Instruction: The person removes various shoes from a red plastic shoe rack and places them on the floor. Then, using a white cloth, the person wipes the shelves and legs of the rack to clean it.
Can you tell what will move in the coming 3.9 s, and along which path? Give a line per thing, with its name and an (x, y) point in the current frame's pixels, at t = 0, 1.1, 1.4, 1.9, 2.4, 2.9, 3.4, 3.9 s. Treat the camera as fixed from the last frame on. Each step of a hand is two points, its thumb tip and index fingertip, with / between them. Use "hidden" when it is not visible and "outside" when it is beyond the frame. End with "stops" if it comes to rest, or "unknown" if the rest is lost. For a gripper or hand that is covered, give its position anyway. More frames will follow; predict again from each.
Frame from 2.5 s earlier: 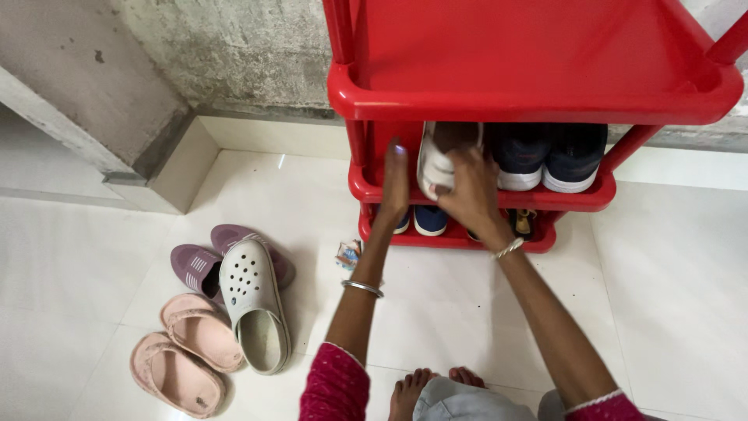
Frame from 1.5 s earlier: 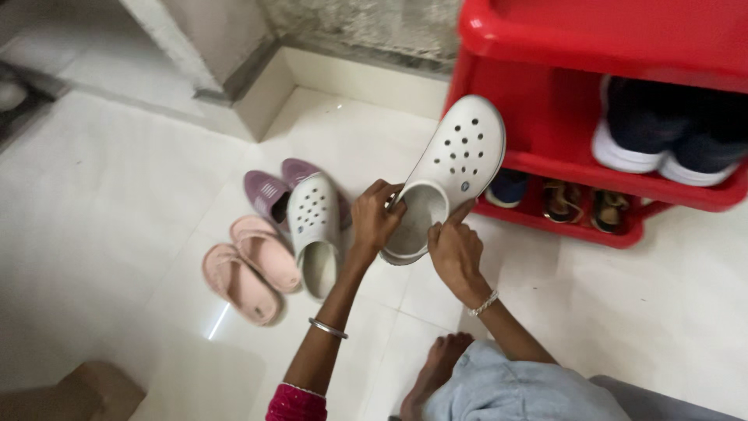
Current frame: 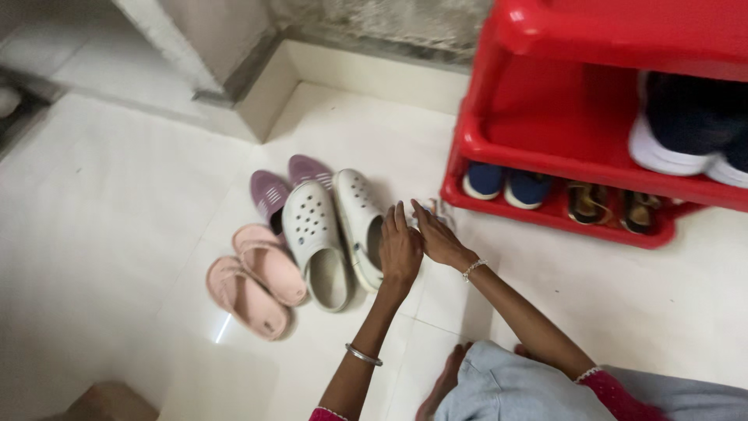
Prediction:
dark navy lace-up sneaker: (678, 123) (685, 116) (660, 119) (613, 119) (629, 133) (629, 138) (517, 156) (401, 212)
left hand: (412, 231)/(398, 203) (622, 189)/(617, 135) (627, 194)/(607, 133) (603, 117)/(568, 95) (583, 159)/(579, 136) (580, 165)/(585, 139) (513, 192)/(484, 180) (394, 245)/(374, 247)
right hand: (414, 231)/(415, 199) (682, 143)/(721, 99) (663, 138)/(699, 109) (598, 177)/(618, 153) (615, 184)/(623, 183) (623, 181)/(695, 154) (538, 197)/(561, 163) (410, 249)/(422, 211)

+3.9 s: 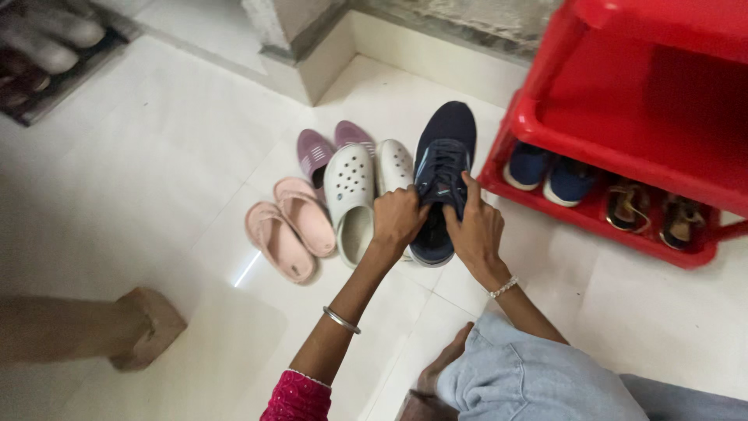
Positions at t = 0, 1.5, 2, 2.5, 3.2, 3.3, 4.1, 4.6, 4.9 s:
dark navy lace-up sneaker: (442, 178) (279, 233) (277, 227) stops
left hand: (431, 203)/(412, 203) (312, 227)/(280, 209) (448, 165)/(424, 130) (720, 157)/(688, 112) outside outside outside outside/(740, 78) outside/(730, 80)
right hand: (447, 206)/(466, 172) (325, 236)/(310, 210) (451, 188)/(442, 151) (736, 164)/outside outside outside outside outside outside

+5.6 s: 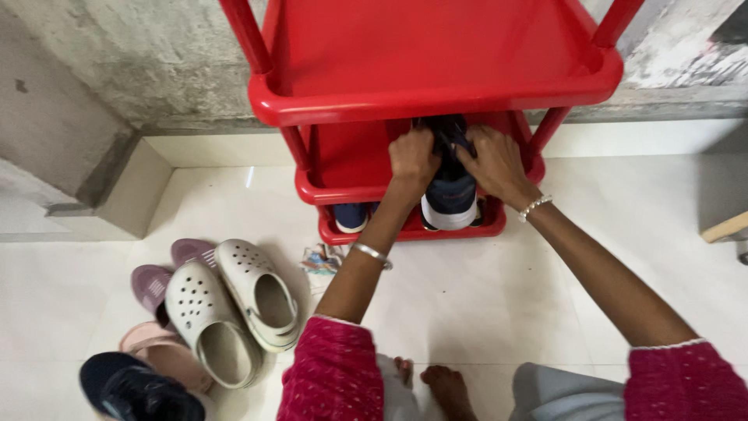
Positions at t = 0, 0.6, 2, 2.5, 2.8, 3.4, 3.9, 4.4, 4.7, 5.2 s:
dark navy lace-up sneaker: (449, 173) (351, 232) (142, 372) (153, 378) stops
blue slip-on shoe: (351, 216) (351, 216) (351, 216) (351, 216) (351, 216) (351, 233) (339, 242) (305, 287) (239, 296) (173, 321)
left hand: (439, 149)/(426, 140) (331, 256)/(316, 214) (164, 401)/(117, 397) (235, 327)/(196, 312) (308, 294)/(285, 270) (353, 267)/(335, 242) (307, 255)/(314, 254) (291, 303)/(281, 297) (215, 317)/(209, 315) (180, 344)/(149, 335)
right hand: (459, 151)/(473, 145) (358, 270)/(374, 214) (159, 402)/(145, 379) (239, 320)/(228, 300) (313, 281)/(303, 257) (344, 241)/(346, 215) (331, 252)/(336, 243) (289, 344)/(283, 339) (241, 352)/(229, 351) (200, 355)/(175, 333)

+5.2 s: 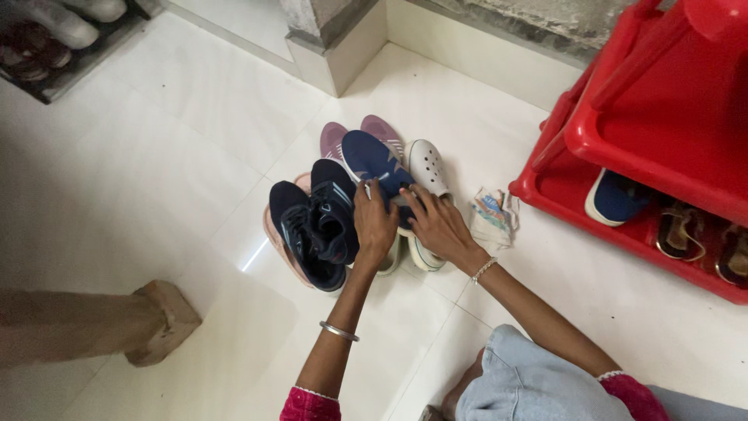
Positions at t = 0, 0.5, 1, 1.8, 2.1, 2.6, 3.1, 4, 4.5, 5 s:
blue slip-on shoe: (617, 198) (617, 198) (617, 198) (608, 199) (605, 200) (550, 197) (451, 166) (346, 190) stops
left hand: (393, 200)/(373, 177) (471, 204)/(464, 183) (544, 217)/(542, 198) (592, 227)/(594, 204) (585, 214)/(579, 195) (530, 209)/(520, 187) (447, 199)/(426, 171) (391, 211)/(365, 185) (470, 208)/(454, 179) (555, 225)/(543, 192)
right hand: (413, 220)/(406, 189) (475, 224)/(474, 187) (548, 228)/(564, 193) (605, 203)/(633, 182) (604, 199)/(635, 191) (527, 230)/(545, 227) (444, 246)/(459, 228) (396, 242)/(394, 199) (471, 233)/(482, 189) (553, 227)/(571, 196)

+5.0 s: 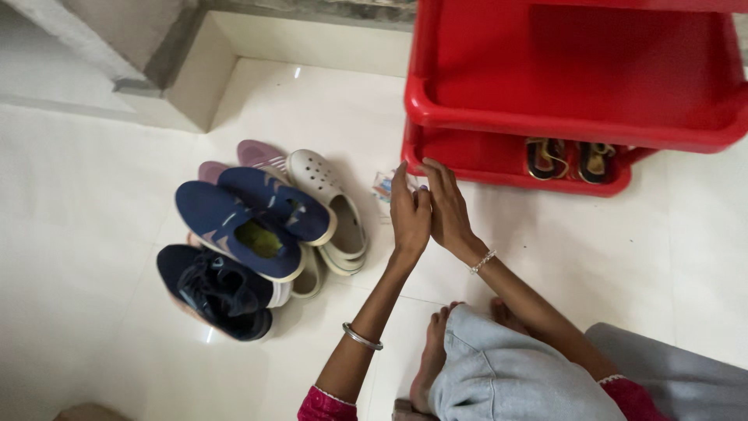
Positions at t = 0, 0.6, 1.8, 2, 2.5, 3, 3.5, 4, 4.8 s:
black and gold sandal: (546, 158) (546, 158) (477, 175) (436, 183) (302, 186) (155, 274) (161, 363) (211, 358) (224, 364)
left hand: (421, 194)/(404, 166) (500, 179)/(487, 157) (459, 176)/(451, 171) (422, 184)/(415, 180) (305, 203)/(293, 194) (163, 301)/(157, 288) (174, 397)/(164, 387) (214, 384)/(196, 384) (267, 275)/(250, 252)
right hand: (422, 196)/(423, 163) (507, 177)/(527, 145) (474, 193)/(495, 170) (432, 209)/(448, 182) (318, 244)/(314, 208) (200, 343)/(158, 310) (232, 404)/(182, 393) (261, 367)/(234, 348) (297, 280)/(276, 255)

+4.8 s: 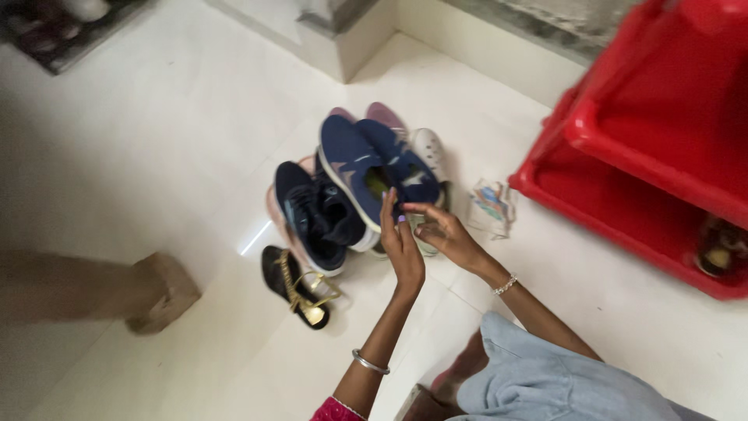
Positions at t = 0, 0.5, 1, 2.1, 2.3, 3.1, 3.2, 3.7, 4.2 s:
black and gold sandal: (719, 248) (719, 248) (719, 248) (628, 221) (595, 212) (465, 180) (445, 180) (310, 185) (243, 263)
left hand: (402, 216)/(394, 190) (563, 207)/(570, 180) (635, 230)/(640, 224) (620, 230)/(611, 208) (586, 223)/(576, 209) (449, 207)/(452, 196) (435, 203)/(441, 196) (323, 214)/(334, 209) (262, 280)/(263, 265)
right hand: (416, 234)/(406, 205) (560, 217)/(555, 198) (682, 239)/(706, 221) (599, 243)/(648, 234) (566, 243)/(628, 233) (460, 236)/(499, 197) (444, 236)/(475, 192) (348, 243)/(358, 209) (297, 299)/(290, 260)

